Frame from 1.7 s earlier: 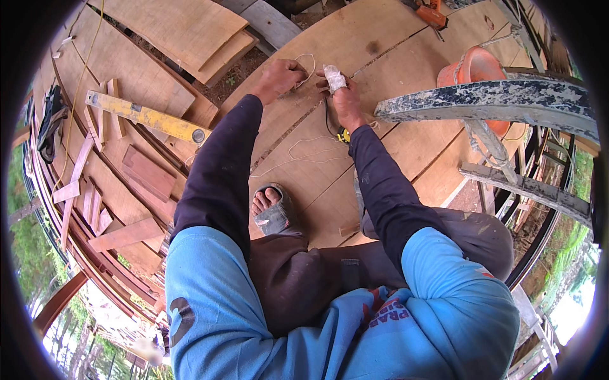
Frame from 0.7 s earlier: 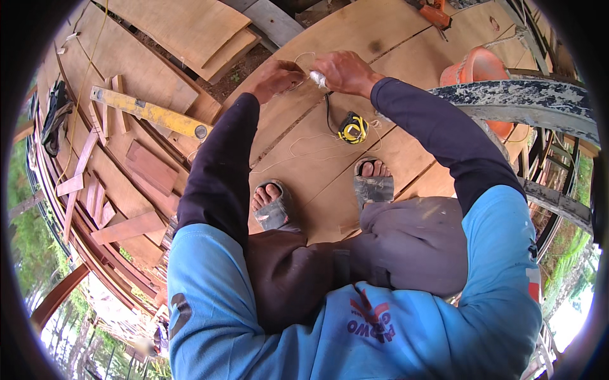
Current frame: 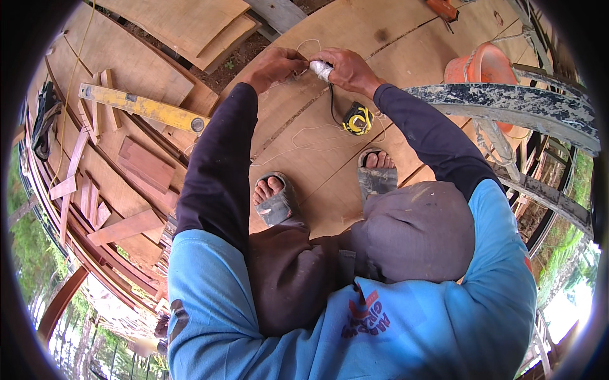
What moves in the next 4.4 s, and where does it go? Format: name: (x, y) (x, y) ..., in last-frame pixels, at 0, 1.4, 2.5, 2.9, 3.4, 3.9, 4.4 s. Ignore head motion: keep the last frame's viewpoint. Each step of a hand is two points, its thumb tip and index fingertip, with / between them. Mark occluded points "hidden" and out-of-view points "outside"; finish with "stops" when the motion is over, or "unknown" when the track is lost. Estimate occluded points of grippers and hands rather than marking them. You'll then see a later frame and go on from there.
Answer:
left hand: (308, 63)/(307, 69) (302, 73)/(300, 67) (303, 74)/(300, 69) (304, 63)/(303, 60) (287, 60)/(283, 58) (284, 62)/(282, 57) (298, 68)/(285, 57)
right hand: (324, 71)/(313, 60) (323, 67)/(319, 56) (321, 68)/(320, 58) (317, 73)/(314, 63) (321, 64)/(316, 58) (302, 63)/(288, 58) (310, 51)/(299, 51)

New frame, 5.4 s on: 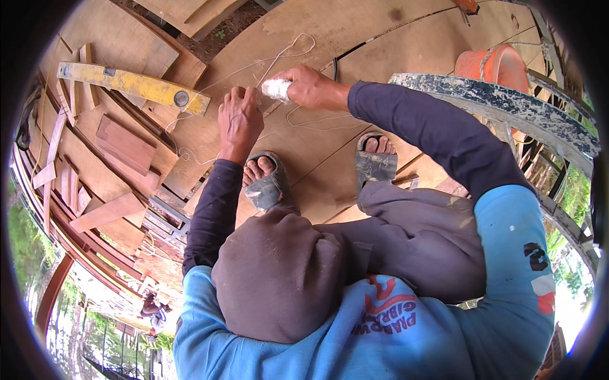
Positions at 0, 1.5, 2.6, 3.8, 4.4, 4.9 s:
left hand: (252, 107)/(254, 94) (271, 83)/(265, 80) stops
right hand: (278, 91)/(270, 89) (291, 77)/(277, 76) (296, 75)/(282, 70) (289, 85)/(271, 78) stops

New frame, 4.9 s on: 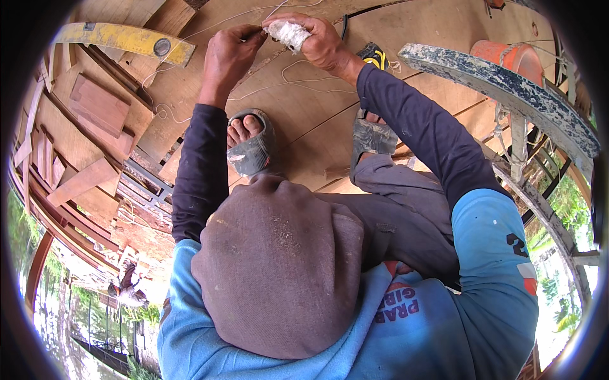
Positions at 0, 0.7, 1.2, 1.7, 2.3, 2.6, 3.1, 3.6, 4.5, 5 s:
thin white string: (269, 15) (262, 24) (268, 17) (266, 19) (267, 19) (267, 18) (265, 21) (265, 21) (256, 30) (254, 30)
left hand: (264, 33)/(260, 29) (264, 37)/(262, 32) (264, 33)/(260, 30) (264, 34)/(260, 31) (266, 35)/(263, 31) (266, 35)/(263, 32) (268, 34)/(263, 33) (266, 33)/(261, 31) (253, 37)/(249, 30) (249, 41)/(246, 35)
right hand: (286, 34)/(267, 27) (284, 40)/(264, 28) (291, 38)/(276, 25) (291, 42)/(270, 29) (294, 48)/(270, 30) (292, 44)/(271, 29) (282, 29)/(274, 22) (283, 22)/(277, 19) (266, 21)/(272, 19) (262, 14)/(268, 13)

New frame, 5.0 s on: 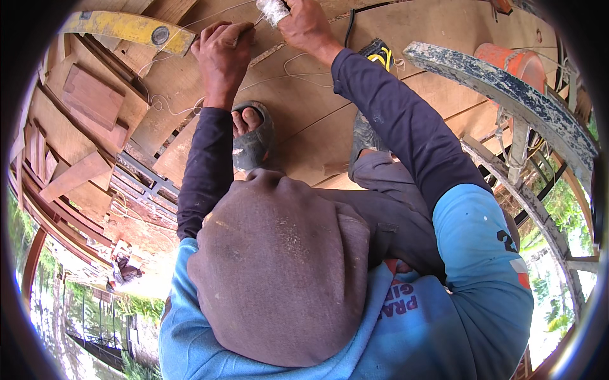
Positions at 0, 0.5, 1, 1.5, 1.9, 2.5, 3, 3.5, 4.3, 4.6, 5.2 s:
thin white string: (258, 20) (249, 22) (233, 9) (256, 16) (261, 18) (263, 18) (265, 15) (265, 16) (269, 12) stops
small dark metal plumb bob: (244, 37) (248, 42) (248, 33) (233, 23) (237, 27) (236, 23) hidden hidden (240, 20) (247, 21) (250, 15)
left hand: (251, 31)/(248, 25) (249, 29)/(248, 27) (243, 14)/(249, 10) (246, 14)/(247, 15) (247, 20)/(245, 13) (248, 15)/(244, 8) (251, 15)/(251, 12) (253, 18)/(252, 18) (254, 11)/(250, 13) (262, 13)/(257, 6) (264, 10)/(258, 3)
right hand: (267, 4)/(273, 3) (261, 11)/(270, 6) (254, 10)/(256, 15) (275, 15)/(267, 17) (279, 5)/(277, 6) outside outside outside (286, 0)/(290, 1) outside outside

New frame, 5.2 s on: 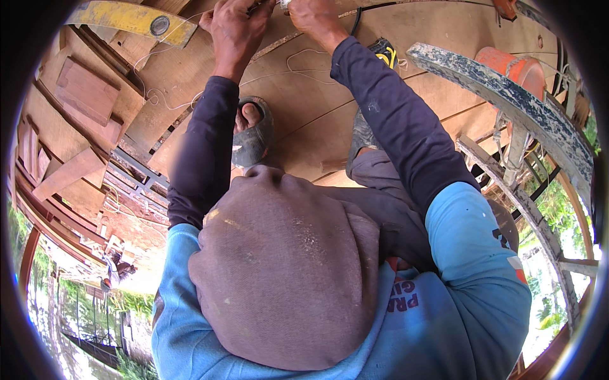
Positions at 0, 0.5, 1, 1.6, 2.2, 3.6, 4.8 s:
thin white string: (277, 4) (275, 4) (272, 6) (263, 10) (181, 26) (257, 24) (256, 24)
small dark metal plumb bob: (254, 8) (253, 5) (246, 11) (255, 11) (265, 14) (249, 15) (251, 15)
left hand: (270, 3)/outside outside (260, 7)/(255, 6) outside outside outside outside

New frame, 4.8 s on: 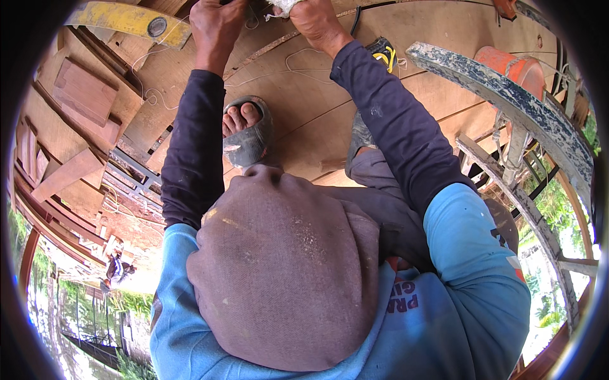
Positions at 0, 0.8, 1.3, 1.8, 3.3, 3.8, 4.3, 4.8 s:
thin white string: (255, 23) (256, 24) (256, 24) (255, 24) (179, 23) (256, 25) stops

